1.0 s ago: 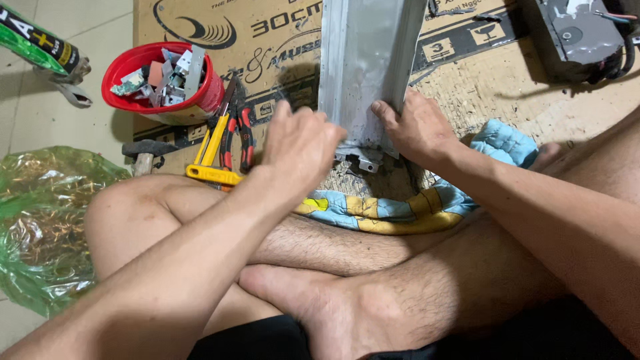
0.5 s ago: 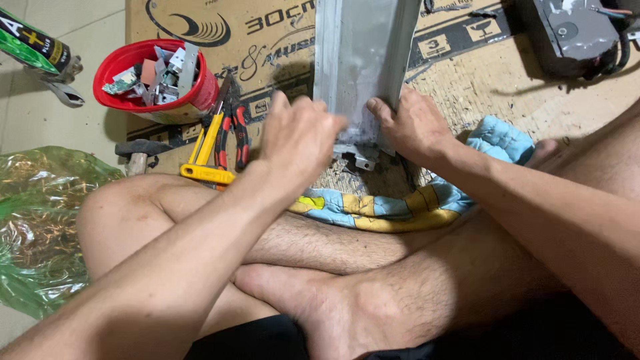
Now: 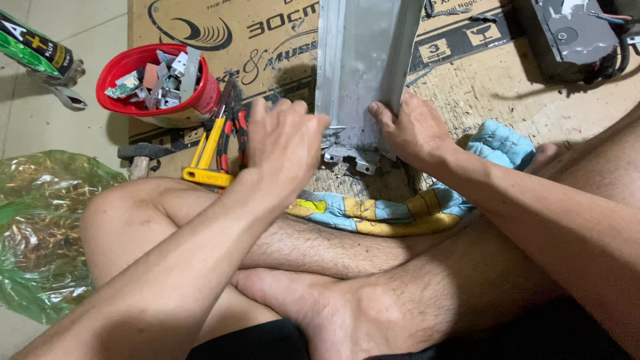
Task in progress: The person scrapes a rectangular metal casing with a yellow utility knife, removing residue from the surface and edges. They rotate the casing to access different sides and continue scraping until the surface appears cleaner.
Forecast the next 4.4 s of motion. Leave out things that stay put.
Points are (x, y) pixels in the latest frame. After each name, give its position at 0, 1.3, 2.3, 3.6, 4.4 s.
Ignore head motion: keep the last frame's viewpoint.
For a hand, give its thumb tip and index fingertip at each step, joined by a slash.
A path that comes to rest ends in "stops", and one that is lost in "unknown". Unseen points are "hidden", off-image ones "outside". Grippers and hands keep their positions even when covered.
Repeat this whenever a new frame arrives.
left hand: (311, 135)/(319, 138) (312, 144)/(313, 146) (328, 153)/(333, 159) (310, 153)/(307, 161) (311, 146)/(308, 151)

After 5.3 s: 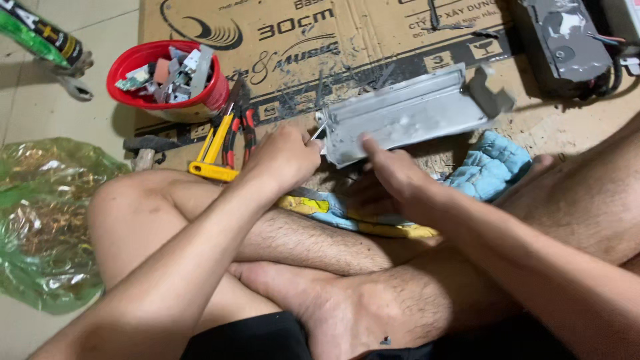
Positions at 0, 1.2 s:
rectangular silver metal casing: (410, 115) (407, 139)
left hand: (320, 142)/(314, 154) (343, 162)/(342, 163)
right hand: (353, 142)/(367, 167) (385, 149)/(371, 108)

